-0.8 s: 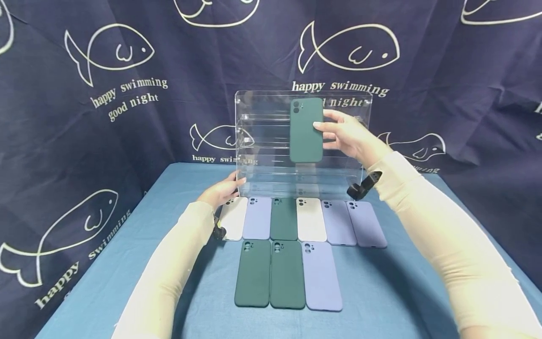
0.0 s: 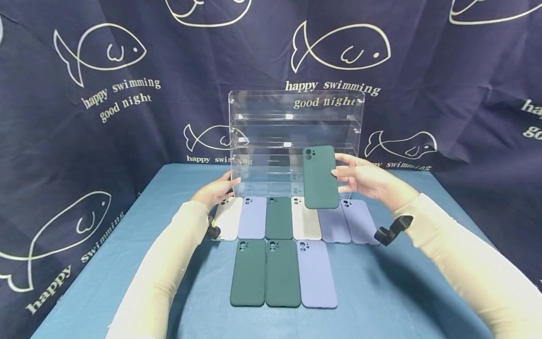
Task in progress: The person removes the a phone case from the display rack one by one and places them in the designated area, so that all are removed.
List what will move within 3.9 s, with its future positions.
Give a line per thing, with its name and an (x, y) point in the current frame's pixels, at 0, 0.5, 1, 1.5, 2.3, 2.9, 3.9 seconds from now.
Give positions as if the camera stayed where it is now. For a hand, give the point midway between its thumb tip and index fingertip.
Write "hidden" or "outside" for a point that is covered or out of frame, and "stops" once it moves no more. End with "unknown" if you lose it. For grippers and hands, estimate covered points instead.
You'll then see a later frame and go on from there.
dark green phone case: (321, 177) (328, 206) (345, 233) (352, 263) (351, 275) stops
right hand: (335, 165) (342, 193) (355, 220) (362, 247) (367, 267) (367, 265) (365, 258)

